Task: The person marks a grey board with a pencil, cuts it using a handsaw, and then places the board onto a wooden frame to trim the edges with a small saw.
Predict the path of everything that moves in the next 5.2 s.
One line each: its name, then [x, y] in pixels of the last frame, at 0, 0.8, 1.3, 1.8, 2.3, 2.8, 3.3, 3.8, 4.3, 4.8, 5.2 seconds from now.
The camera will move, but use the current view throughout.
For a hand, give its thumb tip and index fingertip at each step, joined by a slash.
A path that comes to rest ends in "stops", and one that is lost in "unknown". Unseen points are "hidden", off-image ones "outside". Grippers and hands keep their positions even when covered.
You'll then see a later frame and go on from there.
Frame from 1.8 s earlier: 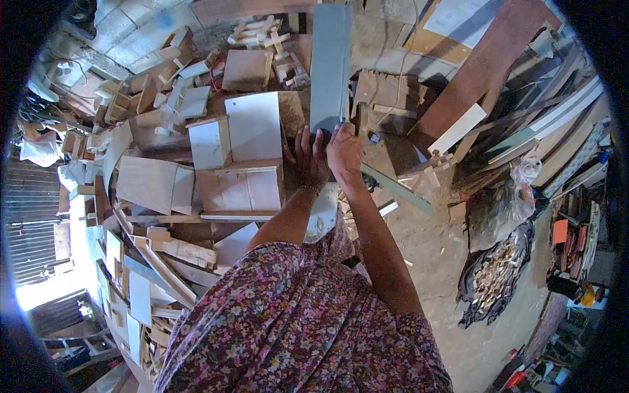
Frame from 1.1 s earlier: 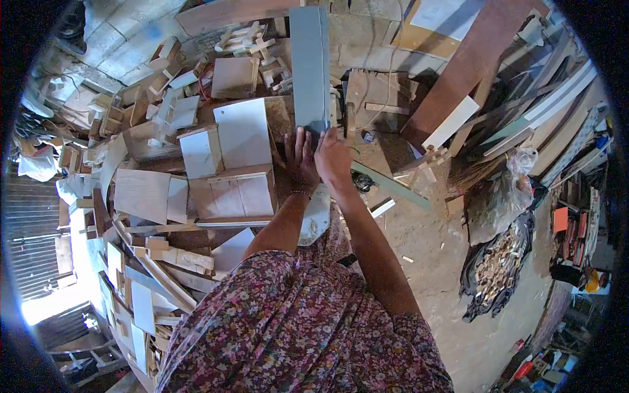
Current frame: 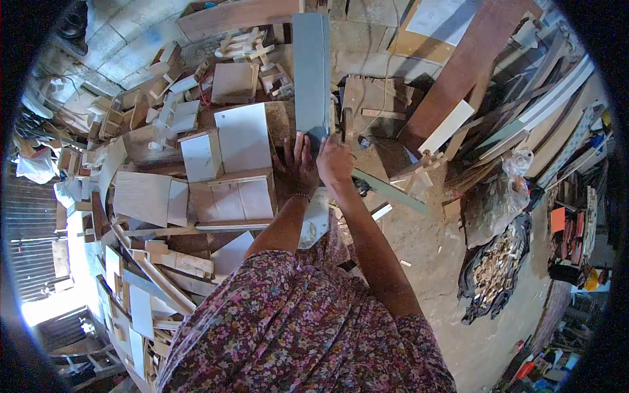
small cutting blade: [327, 134] [330, 156] [330, 154] [329, 161] [331, 161] [330, 155] [331, 150] [334, 159] [330, 118] [335, 123] [330, 123]
left hand: [311, 159]/[307, 138] [312, 157]/[306, 136] [315, 157]/[307, 137] [312, 155]/[307, 136] [312, 156]/[305, 137] [312, 156]/[306, 138] [317, 158]/[308, 138] [310, 155]/[305, 138] [320, 160]/[309, 138] [315, 155]/[307, 140] [318, 142]/[307, 127]
right hand: [325, 139]/[332, 141] [326, 164]/[334, 166] [327, 161]/[335, 163] [324, 167]/[333, 169] [324, 168]/[333, 168] [323, 163]/[331, 168] [326, 157]/[334, 161] [329, 165]/[338, 169] [326, 128]/[334, 131] [329, 126]/[342, 122] [325, 128]/[338, 126]

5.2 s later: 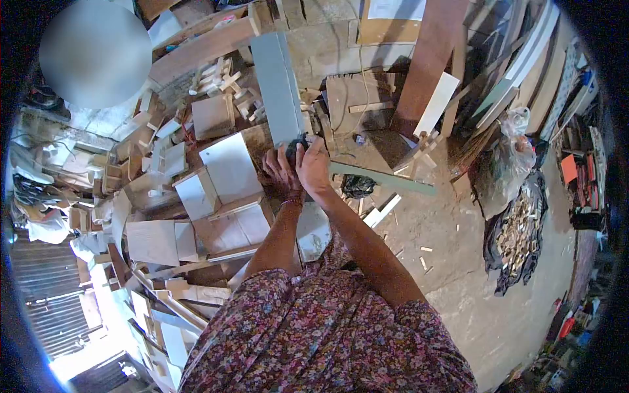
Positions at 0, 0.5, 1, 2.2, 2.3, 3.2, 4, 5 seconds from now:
small cutting blade: [305, 138] [312, 182] [313, 179] [307, 151] [303, 142] [310, 154] [315, 175] [314, 168]
right hand: [301, 144]/[313, 137] [309, 189]/[318, 188] [310, 187]/[319, 185] [303, 158]/[312, 159] [298, 148]/[308, 150] [305, 161]/[316, 160] [311, 180]/[322, 180] [311, 179]/[321, 180]

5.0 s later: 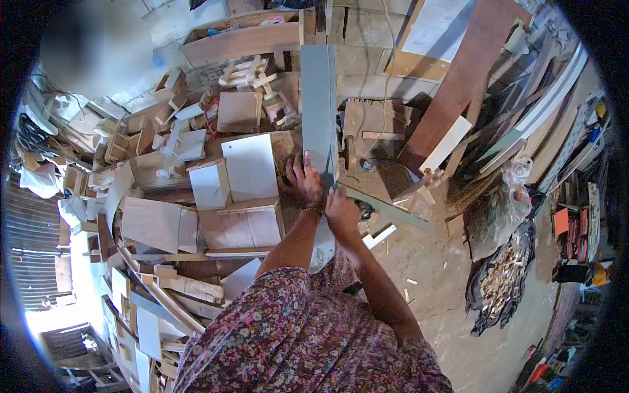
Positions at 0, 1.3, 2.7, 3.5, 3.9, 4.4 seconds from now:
small cutting blade: [335, 184] [332, 158] [338, 183] [335, 178] [334, 161] [334, 159]
right hand: [331, 194]/[339, 196] [328, 164]/[334, 168] [334, 189]/[342, 193] [330, 183]/[337, 191] [328, 166]/[335, 174] [329, 164]/[335, 172]

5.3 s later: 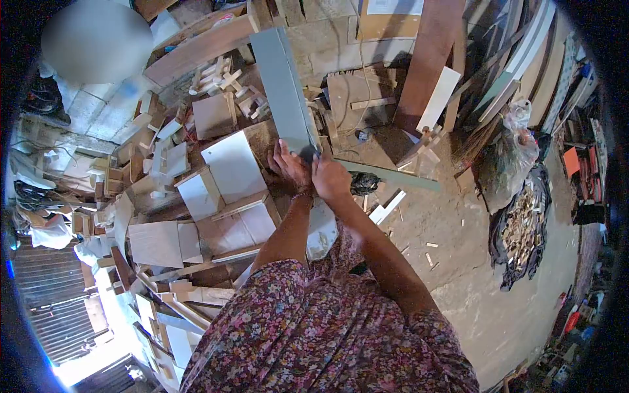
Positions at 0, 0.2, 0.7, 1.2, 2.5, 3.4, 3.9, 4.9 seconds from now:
small cutting blade: [318, 151] [313, 146] [313, 147] [313, 146] [322, 167] [313, 146] [311, 138] [316, 143]
right hand: [314, 160]/[323, 164] [311, 152]/[320, 158] [310, 154]/[319, 161] [310, 153]/[318, 161] [320, 171]/[329, 177] [310, 151]/[319, 162] [305, 142]/[317, 144] [309, 152]/[321, 159]

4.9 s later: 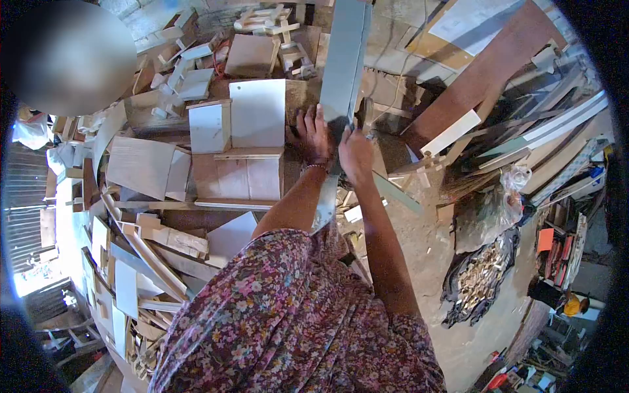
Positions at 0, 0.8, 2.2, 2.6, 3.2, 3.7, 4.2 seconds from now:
small cutting blade: [353, 123] [347, 141] [351, 121] [352, 148] [353, 142] [350, 144] [350, 147]
right hand: [345, 129]/[351, 139] [343, 144]/[351, 152] [345, 121]/[351, 130] [348, 155]/[354, 164] stops

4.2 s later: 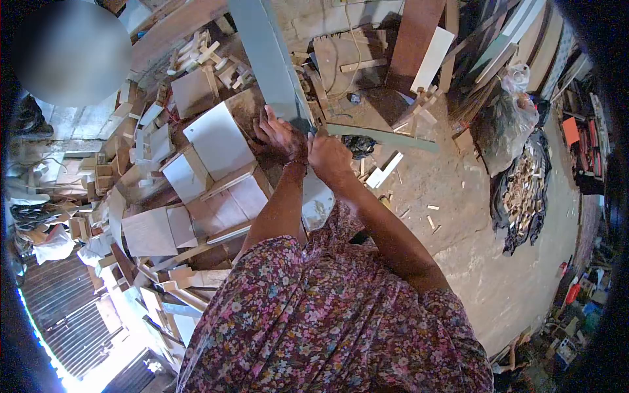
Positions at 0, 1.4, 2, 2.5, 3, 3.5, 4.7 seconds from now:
long grey board: [270, 63] [274, 71] [274, 77] [274, 87] [293, 86] [299, 80] [297, 68]
small cutting blade: [313, 131] [314, 138] [316, 128] [315, 130] [329, 127] [333, 120] [333, 115]
left hand: [287, 118]/[268, 108] [290, 132]/[274, 118] [298, 137]/[285, 124] [283, 137]/[279, 137] [295, 131]/[288, 127] [301, 124]/[294, 120] [308, 77]/[294, 61]
right hand: [311, 135]/[320, 144] [305, 144]/[322, 135] [305, 137]/[322, 141] [297, 138]/[320, 140] [316, 133]/[333, 138] [325, 124]/[339, 122] [332, 125]/[339, 129]

